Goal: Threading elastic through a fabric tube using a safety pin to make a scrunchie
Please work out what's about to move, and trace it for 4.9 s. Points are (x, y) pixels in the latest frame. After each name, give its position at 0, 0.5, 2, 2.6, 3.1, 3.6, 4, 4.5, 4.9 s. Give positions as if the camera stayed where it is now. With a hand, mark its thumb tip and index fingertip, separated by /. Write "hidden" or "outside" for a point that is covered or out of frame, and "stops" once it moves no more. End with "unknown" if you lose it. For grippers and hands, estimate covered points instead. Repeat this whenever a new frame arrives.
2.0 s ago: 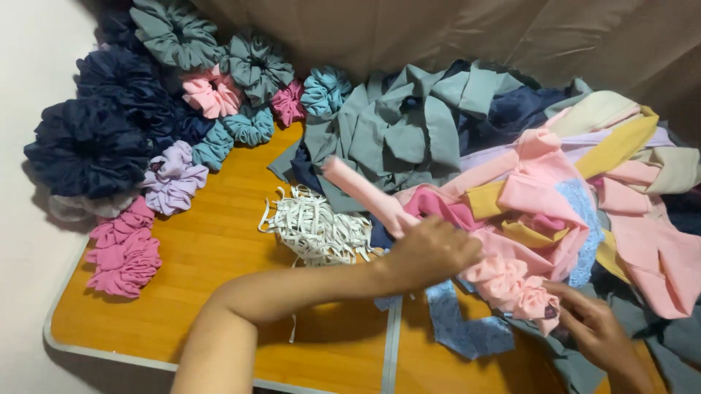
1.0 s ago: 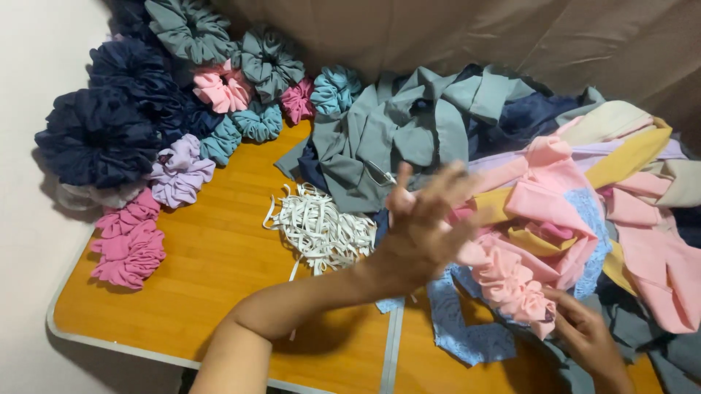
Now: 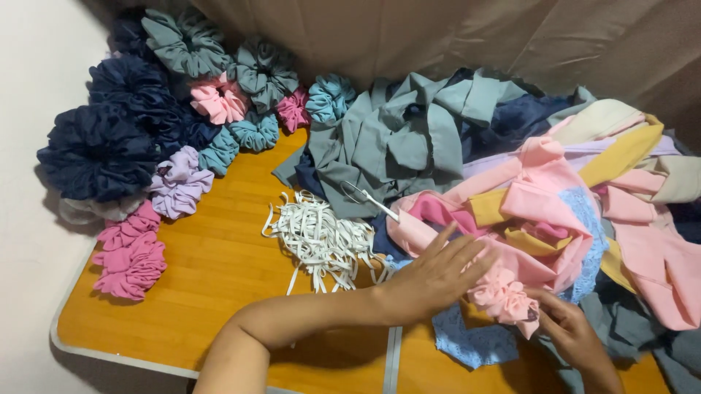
light pink fabric tube: (493, 287) (476, 277) (454, 290) (464, 283) (463, 290) (462, 288) (462, 289) (458, 291) (456, 288)
white elastic strip: (381, 206) (388, 206) (326, 172) (372, 188) (348, 187) (352, 178) (381, 206) (377, 217) (372, 205)
metal wire threading tool: (357, 194) hidden (363, 208) (377, 194) (371, 206) (369, 198) (368, 200) (360, 207) (359, 195)
left hand: (452, 271)/(491, 271) (375, 202)/(382, 194) (297, 141)/(294, 141) (346, 174)/(343, 175) (322, 159)/(320, 160) (326, 144)/(324, 145) (363, 196)/(372, 173) (384, 225)/(372, 195) (377, 211)/(362, 186)
right hand: (533, 309)/(520, 294) (538, 313)/(523, 296) (513, 328)/(501, 308) (522, 329)/(511, 309) (523, 334)/(512, 313) (524, 341)/(514, 320) (523, 340)/(513, 319) (519, 341)/(508, 320) (514, 339)/(505, 317)

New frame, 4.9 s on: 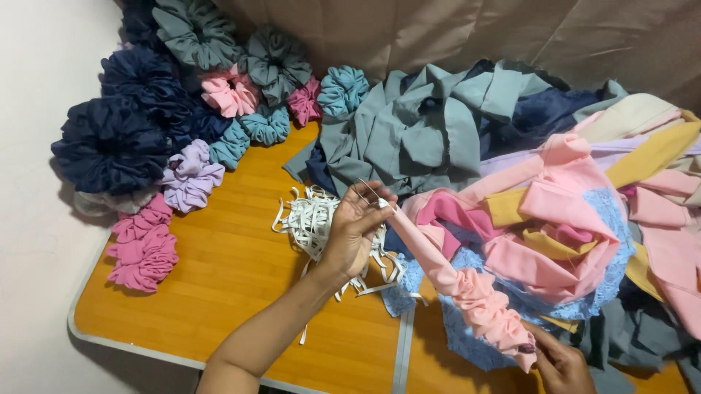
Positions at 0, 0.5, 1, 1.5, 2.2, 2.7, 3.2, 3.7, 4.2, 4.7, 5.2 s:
light pink fabric tube: (468, 289) (467, 288) (466, 295) (468, 304) (466, 297) (472, 288) (473, 285) (472, 297) (461, 286) (451, 221) (446, 223)
white elastic strip: (383, 204) (383, 202) (380, 218) (379, 214) (371, 210) (362, 196) (366, 208) (410, 249) (397, 233) (378, 180) (382, 204)
metal wire threading tool: (370, 193) (370, 192) (359, 205) (370, 207) (353, 225) (362, 213) (369, 221) (418, 236) (489, 258) (604, 293) (595, 280)
left hand: (389, 212)/(373, 185) (391, 210)/(380, 193) (386, 228)/(388, 222) (393, 227)/(395, 224) (385, 215)/(381, 209) (359, 193)/(360, 190) (370, 208)/(368, 204) (421, 257)/(420, 253) (404, 236)/(402, 231) (389, 178)/(399, 168) (411, 215)/(411, 199)
right hand: (527, 344)/(518, 322) (526, 343)/(519, 320) (523, 344)/(512, 323) (525, 350)/(510, 329) (539, 346)/(523, 326) (548, 338)/(534, 316) (557, 340)/(544, 316) (517, 327)/(503, 304) (495, 309)/(481, 291) (498, 244)/(483, 219) (490, 243)/(472, 222)

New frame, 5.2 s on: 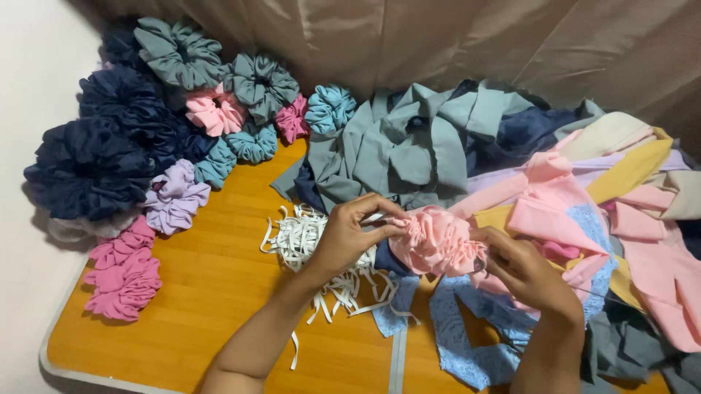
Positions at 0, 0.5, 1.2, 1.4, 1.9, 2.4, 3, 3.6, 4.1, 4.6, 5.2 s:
light pink fabric tube: (440, 239) (456, 231) (442, 229) (444, 231) (434, 230) (439, 235) (435, 234) (407, 236) (429, 248) (381, 205) (417, 248)
white elastic strip: (378, 222) (388, 206) (393, 205) (394, 206) hidden hidden hidden hidden hidden hidden hidden
metal wire threading tool: (586, 292) (597, 293) (591, 300) (600, 300) (603, 302) (610, 302) (607, 303) (605, 312) (599, 305) (627, 310) (619, 309)
left hand: (407, 233)/(406, 217) (380, 214)/(377, 202) (412, 239)/(401, 229) (397, 235)/(391, 230) (351, 213)/(347, 206) (357, 227)/(371, 220) (353, 208)/(349, 202) (281, 189)/(298, 184) (380, 252)/(387, 258) (238, 165)/(236, 159) (345, 245)/(365, 243)
right hand: (483, 257)/(465, 237) (501, 253)/(487, 234) (486, 252)/(473, 232) (495, 253)/(482, 235) (498, 260)/(483, 241) (505, 258)/(489, 241) (497, 257)/(479, 239) (489, 266)/(471, 250) (479, 268)/(466, 247) (517, 265)/(501, 239) (489, 274)/(479, 248)

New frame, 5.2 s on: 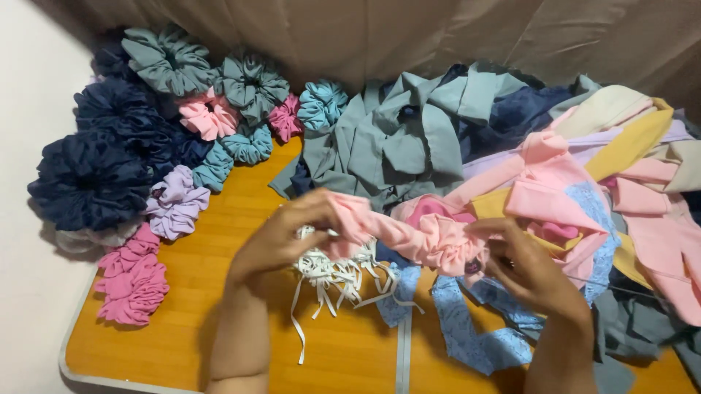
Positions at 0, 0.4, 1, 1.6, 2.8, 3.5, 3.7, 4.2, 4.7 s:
light pink fabric tube: (407, 238) (403, 243) (423, 226) (410, 234) (398, 232) (403, 242) (380, 229) (412, 258) (387, 222)
white elastic strip: hidden hidden hidden (371, 232) (335, 228) (362, 237) (298, 197) (393, 255) (333, 200)
metal wire threading tool: (613, 286) (600, 286) (596, 238) (573, 268) hidden hidden hidden hidden hidden
left hand: (334, 239)/(354, 236) (341, 232)/(345, 236) (369, 219)/(363, 219) (379, 229)/(379, 232) (348, 233)/(357, 232) (363, 241)/(371, 242) (307, 206)/(317, 203) (397, 257)/(402, 257) (337, 200)/(343, 201)
right hand: (483, 259)/(472, 233) (474, 261)/(463, 235) (483, 239)/(490, 212) (458, 260)/(452, 240) (471, 257)/(466, 234) (473, 261)/(468, 238) (471, 260)/(468, 237) (450, 265)/(441, 244) (460, 260)/(455, 238)

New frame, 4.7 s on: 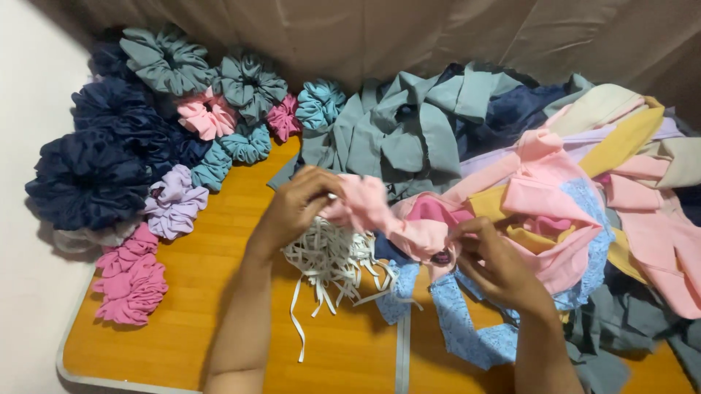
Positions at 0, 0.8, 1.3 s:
light pink fabric tube: (386, 219) (395, 230) (411, 249)
white elastic strip: (332, 197) (359, 223) hidden
left hand: (335, 197)/(341, 199) (363, 223)/(366, 224) (399, 255)/(410, 247)
right hand: (457, 257)/(453, 234) (442, 253)/(443, 236) (443, 246)/(440, 234)

